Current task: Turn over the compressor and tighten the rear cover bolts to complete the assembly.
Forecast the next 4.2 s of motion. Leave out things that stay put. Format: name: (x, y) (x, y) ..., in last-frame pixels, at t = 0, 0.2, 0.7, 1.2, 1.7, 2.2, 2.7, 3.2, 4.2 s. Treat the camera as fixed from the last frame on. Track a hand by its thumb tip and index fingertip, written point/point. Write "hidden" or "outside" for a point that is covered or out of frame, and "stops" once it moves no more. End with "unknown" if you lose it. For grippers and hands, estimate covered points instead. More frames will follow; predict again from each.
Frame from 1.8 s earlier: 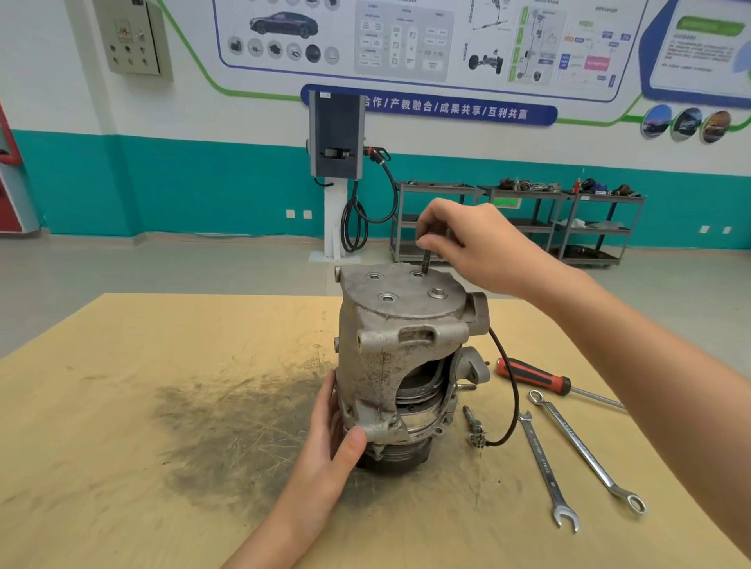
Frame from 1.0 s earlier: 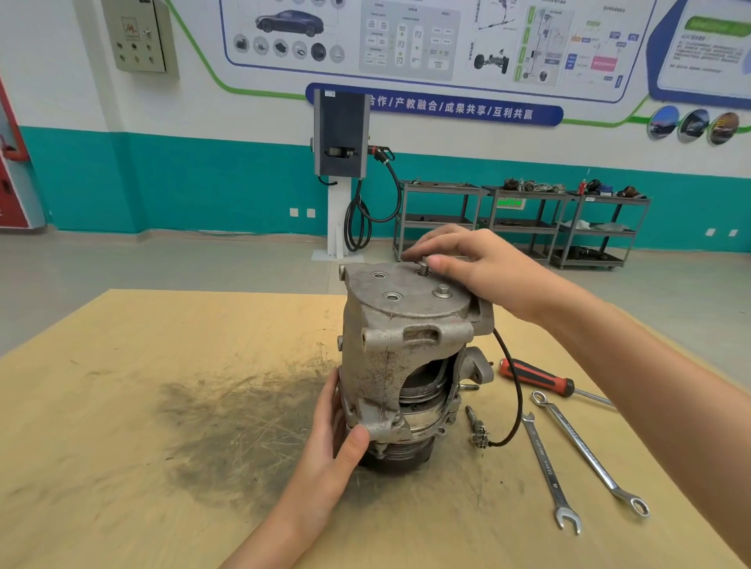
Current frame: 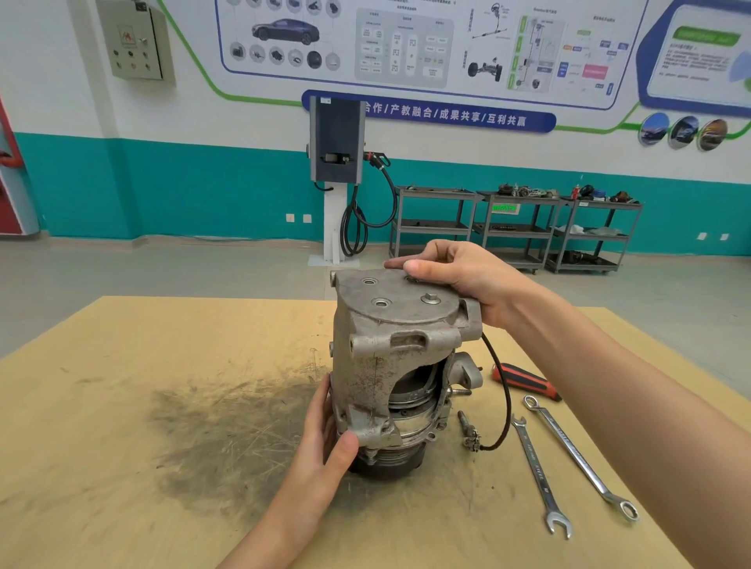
right hand: (404, 275)/(410, 269) (408, 272)/(390, 263) (410, 276)/(392, 271) (402, 280)/(409, 272) (409, 274)/(391, 267) (410, 272)/(392, 269) (406, 278)/(403, 274) (401, 281)/(408, 274) (412, 277)/(398, 273)

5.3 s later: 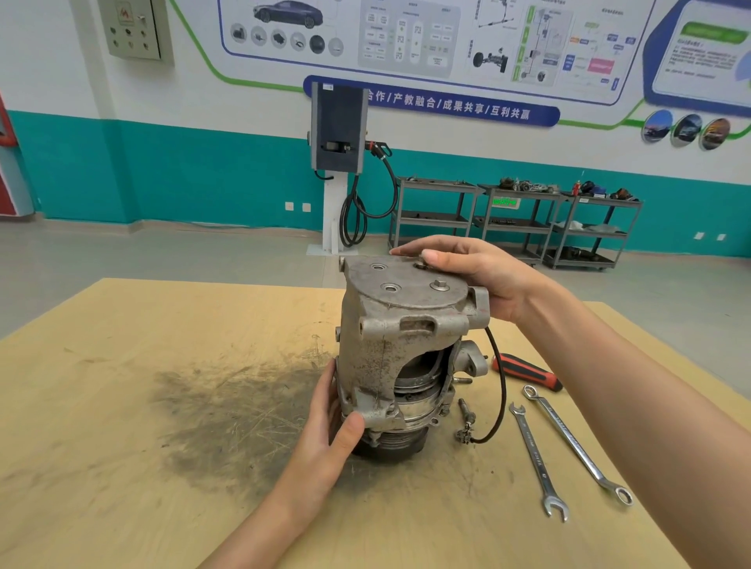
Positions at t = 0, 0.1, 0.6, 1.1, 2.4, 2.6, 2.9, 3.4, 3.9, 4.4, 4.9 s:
silver open-end wrench: (535, 459) (535, 459) (535, 459) (535, 459) (535, 459) (535, 459) (535, 459) (535, 459) (540, 459) (538, 412) (549, 264)
left hand: (365, 426)/(340, 356) (364, 423)/(337, 354) (364, 419)/(337, 355) (361, 419)/(335, 355) (362, 427)/(338, 356) (361, 427)/(335, 355) (361, 423)/(335, 354) (367, 422)/(338, 356) (358, 404)/(335, 358) (356, 400)/(338, 360) (369, 405)/(340, 358)
right hand: (420, 265)/(399, 259) (422, 265)/(406, 260) (418, 263)/(421, 261) (410, 265)/(418, 260) (407, 263)/(425, 258) (418, 264)/(407, 261) (414, 264)/(415, 260) (439, 238)/(437, 241) (528, 443)/(553, 455) (528, 417)/(527, 430) (534, 260)/(518, 239)

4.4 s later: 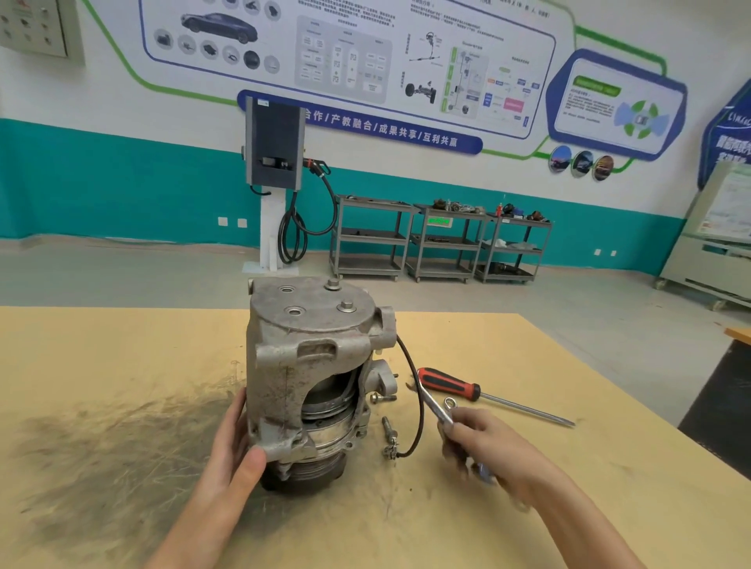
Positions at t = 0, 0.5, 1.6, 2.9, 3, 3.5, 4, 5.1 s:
silver open-end wrench: (447, 425) (437, 284) (393, 273) (395, 267) (397, 267) (367, 279) (400, 265) (400, 262)
left hand: (263, 432)/(247, 388) (273, 437)/(250, 387) (262, 465)/(256, 388) (265, 449)/(252, 383) (272, 454)/(251, 385) (267, 461)/(256, 386) (272, 453)/(257, 388) (272, 456)/(259, 388)
right hand: (443, 429)/(442, 443) (435, 280)/(420, 260) (404, 261)/(382, 270) (403, 260)/(379, 268) (396, 261)/(374, 271) (338, 276)/(345, 286) (404, 254)/(381, 265) (401, 251)/(378, 265)

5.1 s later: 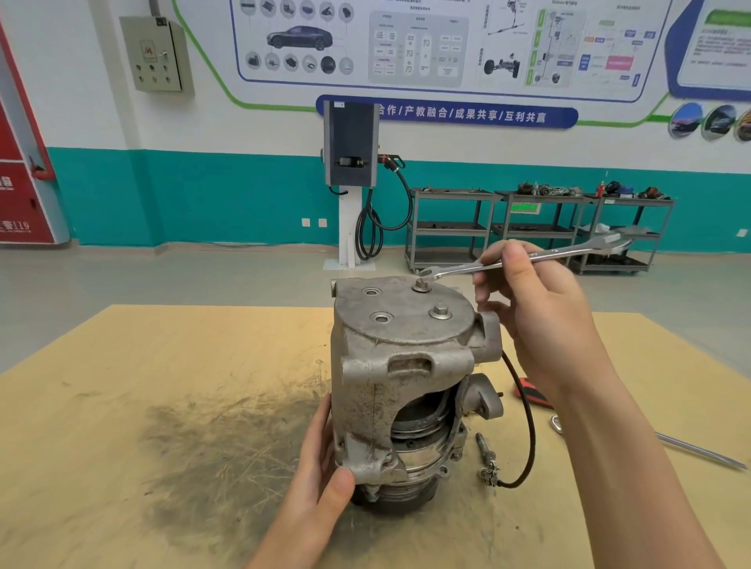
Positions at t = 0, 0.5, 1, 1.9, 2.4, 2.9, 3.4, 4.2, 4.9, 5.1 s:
silver open-end wrench: (522, 258) (519, 261) (529, 254) (519, 254) (512, 270) (516, 259) (517, 268) (505, 280) (511, 273) (511, 271)
right hand: (504, 243)/(476, 262) (491, 247)/(471, 268) (506, 237)/(478, 260) (463, 247)/(453, 264) (509, 247)/(476, 266) (462, 251)/(458, 270) (517, 247)/(487, 263) (452, 266)/(447, 281) (506, 250)/(477, 267) (496, 251)/(470, 271)

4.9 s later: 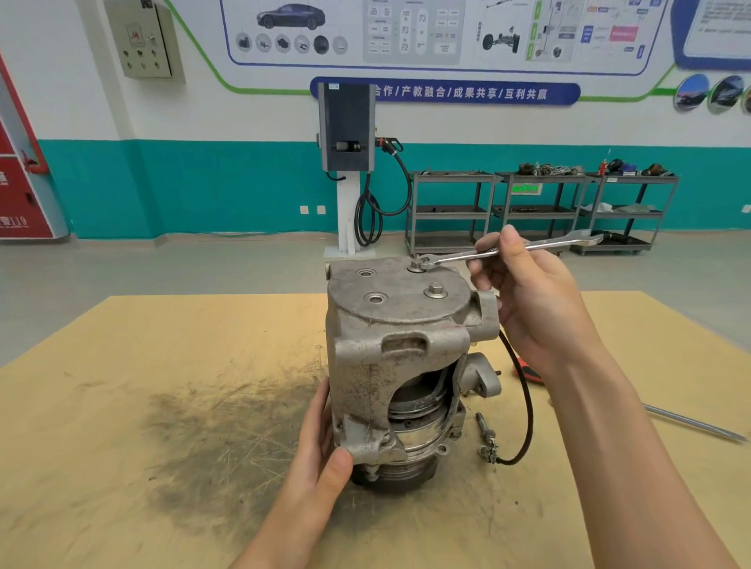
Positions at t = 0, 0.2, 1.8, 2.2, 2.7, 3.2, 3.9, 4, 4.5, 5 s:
silver open-end wrench: (507, 250) (508, 248) (531, 231) (508, 249) (502, 238) (510, 246) (521, 238) (521, 238) (504, 248) (505, 249)
left hand: (349, 463)/(330, 377) (351, 461)/(332, 378) (350, 443)/(330, 369) (355, 453)/(331, 376) (355, 452)/(332, 377) (353, 448)/(329, 377) (358, 445)/(333, 375) (359, 445)/(334, 375) (353, 471)/(335, 377) (362, 449)/(333, 375)
right hand: (502, 226)/(473, 245) (492, 228)/(465, 249) (504, 212)/(481, 234) (499, 228)/(476, 244) (444, 230)/(444, 245) (503, 224)/(477, 245) (492, 222)/(474, 242) (494, 221)/(474, 242) (492, 224)/(465, 246) (495, 224)/(469, 248)

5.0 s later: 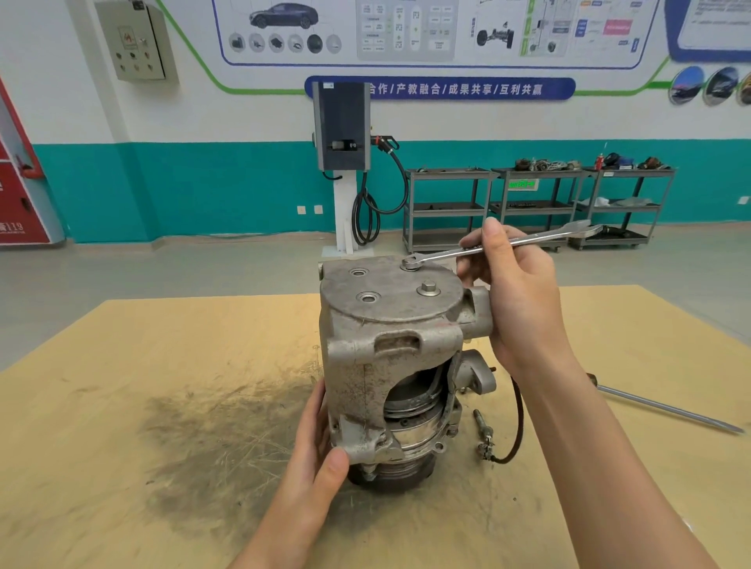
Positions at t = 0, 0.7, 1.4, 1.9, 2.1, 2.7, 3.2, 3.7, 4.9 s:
silver open-end wrench: (498, 245) (492, 249) (504, 240) (520, 240) (519, 244) (538, 239) (548, 235) (517, 241) (531, 249)
left hand: (358, 449)/(329, 375) (352, 450)/(328, 375) (352, 447)/(327, 377) (350, 452)/(328, 379) (350, 447)/(328, 376) (351, 452)/(327, 377) (351, 447)/(327, 375) (351, 450)/(330, 378) (345, 461)/(330, 377)
right hand: (487, 221)/(462, 245) (488, 224)/(460, 246) (492, 213)/(466, 236) (519, 208)/(490, 242) (516, 208)/(487, 246) (522, 203)/(493, 243) (521, 200)/(491, 241) (518, 196)/(479, 243) (525, 207)/(496, 252)

